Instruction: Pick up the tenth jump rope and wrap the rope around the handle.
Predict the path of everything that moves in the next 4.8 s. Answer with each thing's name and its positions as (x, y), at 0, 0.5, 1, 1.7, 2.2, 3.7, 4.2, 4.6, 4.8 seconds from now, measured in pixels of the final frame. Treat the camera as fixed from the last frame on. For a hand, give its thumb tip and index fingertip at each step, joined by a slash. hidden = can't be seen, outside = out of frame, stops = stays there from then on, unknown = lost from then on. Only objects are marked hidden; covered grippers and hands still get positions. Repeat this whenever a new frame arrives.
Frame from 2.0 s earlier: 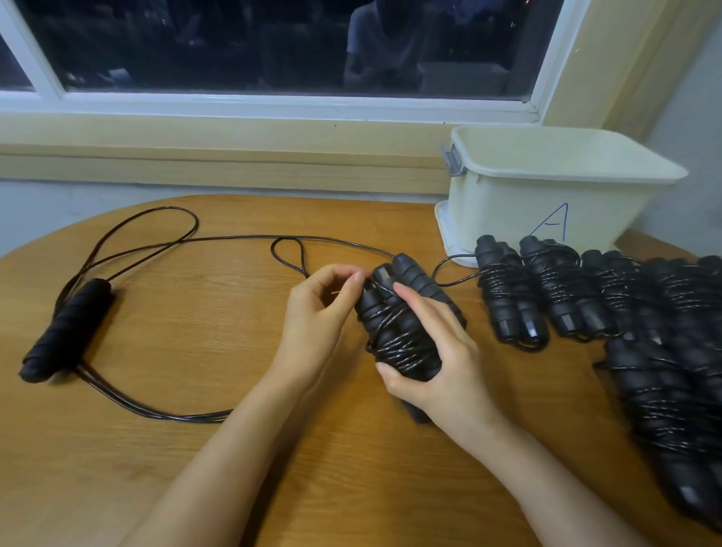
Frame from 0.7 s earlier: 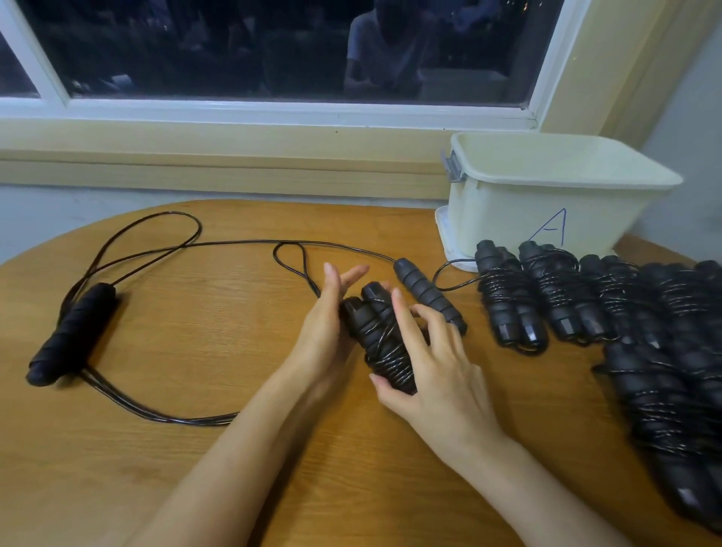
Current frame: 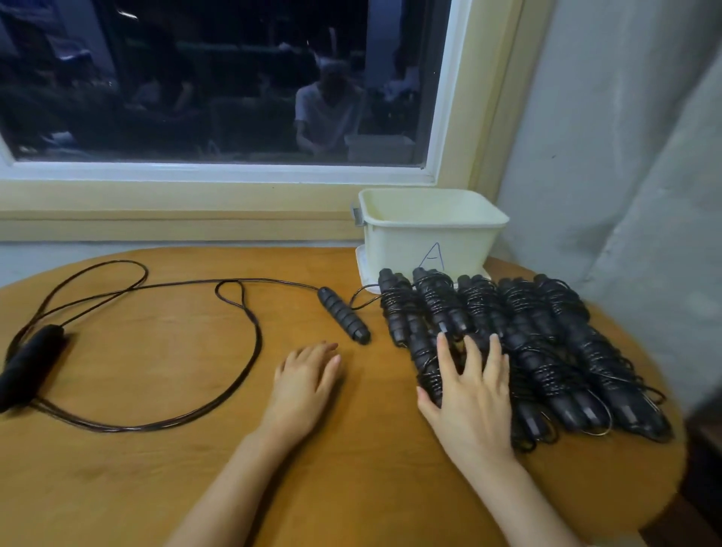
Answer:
black jump rope with foam handles: (430, 365) (438, 371) (447, 378) stops
black jump rope with foam handles: (32, 365) (32, 365) (32, 365) (175, 331) (281, 365) (286, 396) (261, 383) (256, 385) (217, 381)
left hand: (336, 356)/(337, 342) (329, 370)/(333, 359) (163, 361)/(168, 349) (174, 332)/(168, 329) (300, 360)/(283, 360) (273, 425)/(275, 365) (244, 412)/(253, 347) (229, 408)/(243, 359) (196, 403)/(204, 356)
right hand: (419, 399)/(448, 344) (385, 369)/(400, 323) (340, 324)/(336, 292) (271, 303)/(275, 283) (316, 350)/(300, 349) (324, 408)/(336, 389) (304, 383)/(310, 381) (322, 366)/(320, 354) (334, 362)/(335, 366)

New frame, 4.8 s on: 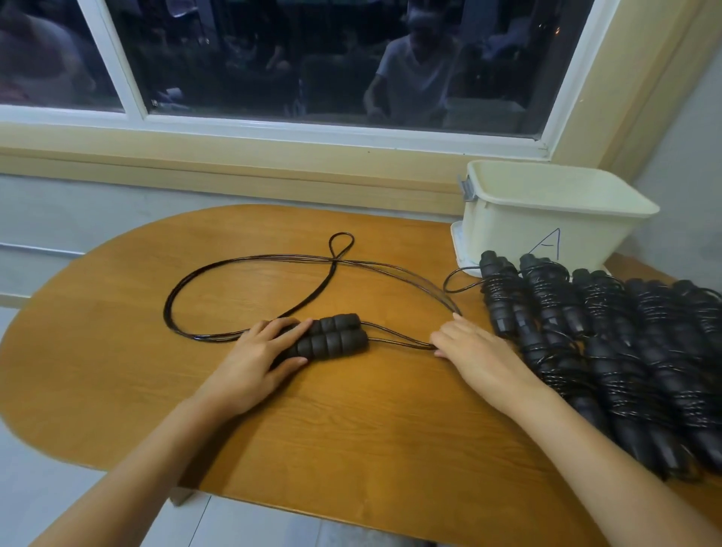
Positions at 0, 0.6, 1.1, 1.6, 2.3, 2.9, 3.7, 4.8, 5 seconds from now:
black jump rope with foam handles: (322, 339) (331, 340) (328, 344) (329, 341) (328, 341) (338, 332) (340, 335) (322, 346) (323, 347)
left hand: (304, 356)/(310, 314) (327, 354)/(328, 324) (325, 383)/(328, 322) (316, 368)/(313, 311) (325, 369)/(314, 309) (320, 350)/(318, 300) (324, 360)/(319, 310) (308, 365)/(313, 344) (309, 364)/(314, 345)
right hand: (434, 341)/(434, 346) (344, 440)/(348, 440) (330, 443)/(328, 430) (383, 377)/(377, 370) (346, 440)/(339, 416) (371, 410)/(366, 398) (426, 358)/(427, 358) (392, 390)/(410, 400) (347, 416)/(366, 427)

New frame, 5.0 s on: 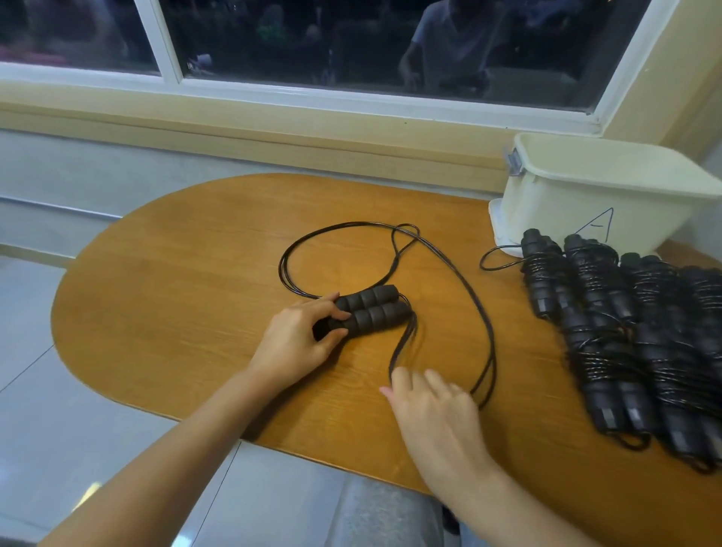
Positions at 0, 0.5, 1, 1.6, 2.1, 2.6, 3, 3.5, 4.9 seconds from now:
black jump rope with foam handles: (363, 314) (364, 313) (363, 312) (370, 318) (386, 288) (418, 325) (417, 279) (431, 275) (423, 317)
left hand: (344, 331)/(350, 312) (370, 357)/(349, 308) (348, 335)/(345, 281) (354, 338)/(356, 292) (362, 310)/(367, 261) (394, 352)/(388, 300) (399, 310)/(379, 261) (436, 302)/(420, 270) (413, 344)/(400, 261)
right hand: (384, 382)/(402, 394) (338, 394)/(355, 402) (413, 357)/(412, 357) (423, 352)/(416, 350) (455, 331)/(455, 344) (435, 259)/(435, 278) (431, 323)/(428, 346) (426, 314)/(415, 299) (415, 263)/(426, 276)

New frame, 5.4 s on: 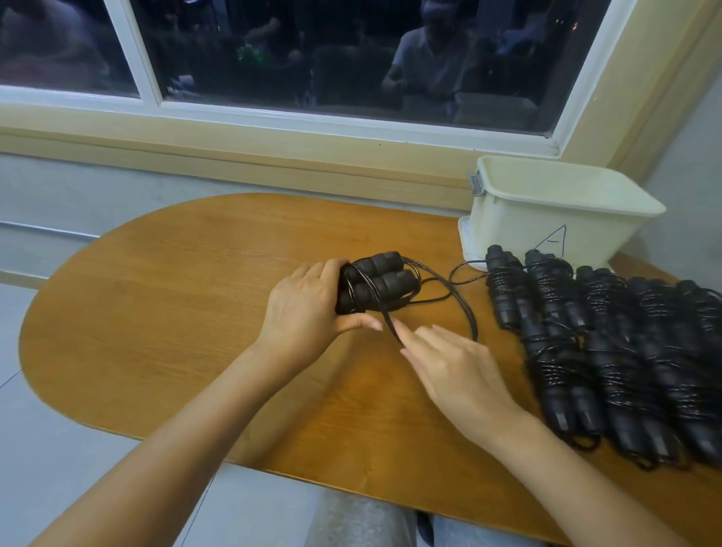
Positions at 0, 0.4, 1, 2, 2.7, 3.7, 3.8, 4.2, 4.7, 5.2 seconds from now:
black jump rope with foam handles: (368, 285) (370, 288) (343, 272) (370, 304) (368, 278) (339, 258) (352, 272) (402, 339) (381, 302) (390, 296)
left hand: (388, 316)/(343, 272) (391, 312)/(351, 265) (352, 294)/(330, 255) (377, 341)/(338, 290) (385, 302)/(361, 260) (354, 274)/(337, 245) (367, 292)/(354, 254) (408, 363)/(387, 311) (409, 332)/(366, 291) (416, 322)/(378, 273)
right hand: (406, 346)/(397, 321) (401, 352)/(381, 329) (423, 343)/(434, 352) (371, 269)/(381, 295) (381, 325)/(372, 330) (447, 320)/(453, 345) (447, 294)/(461, 323) (407, 252)/(412, 274) (408, 299)/(405, 325) (407, 323)/(395, 333)

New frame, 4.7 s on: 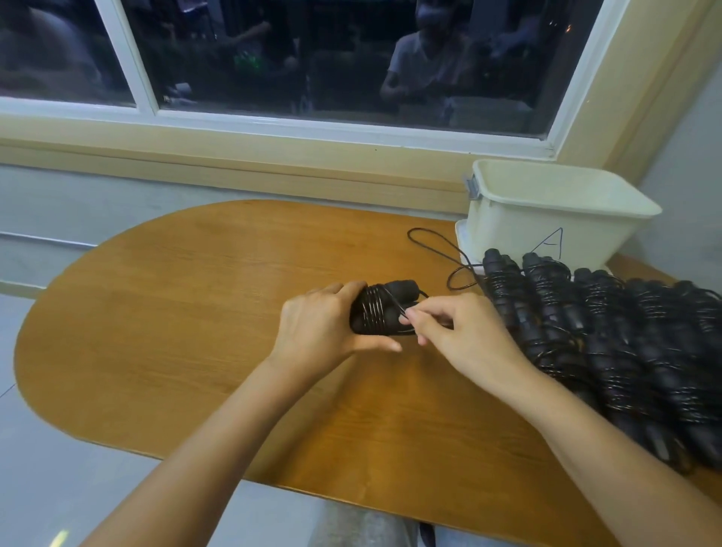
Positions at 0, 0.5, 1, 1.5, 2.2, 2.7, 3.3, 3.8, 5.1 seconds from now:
black jump rope with foam handles: (378, 309) (386, 303) (390, 303) (390, 293) (429, 270) (422, 284) (423, 287) (426, 288) (409, 292)
left hand: (406, 340)/(363, 298) (413, 330)/(374, 279) (415, 330)/(382, 289) (323, 228)/(373, 282) (405, 278)/(405, 257) (404, 288)/(402, 273) (420, 292)/(407, 282) (406, 282)/(408, 275) (398, 276)/(401, 271)
right hand: (405, 306)/(402, 333) (404, 330)/(392, 341) (393, 329)/(428, 295) (402, 315)/(399, 269) (440, 269)/(430, 267) (443, 279)/(432, 273) (395, 314)/(443, 261) (405, 305)/(440, 260) (400, 313)/(424, 260)

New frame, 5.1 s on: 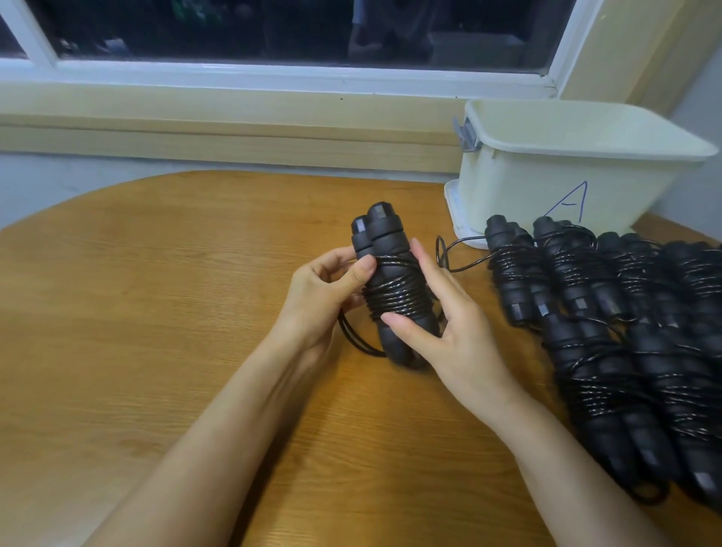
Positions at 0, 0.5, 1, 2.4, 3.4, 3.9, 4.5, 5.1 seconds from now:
black jump rope with foam handles: (394, 285) (396, 279) (404, 282) (393, 291) (396, 288) (400, 287) (408, 283) (410, 286)
left hand: (376, 264)/(380, 255) (370, 260)/(375, 245) (399, 271)/(381, 252) (382, 268)/(374, 227) (377, 257)/(359, 225) (382, 265)/(370, 227) (399, 276)/(383, 233) (385, 273)/(374, 243)
right hand: (382, 317)/(412, 238) (393, 292)/(431, 223) (369, 321)/(415, 232) (369, 321)/(410, 237) (402, 297)/(420, 231) (422, 295)/(426, 236) (380, 316)/(423, 233) (383, 312)/(420, 233)

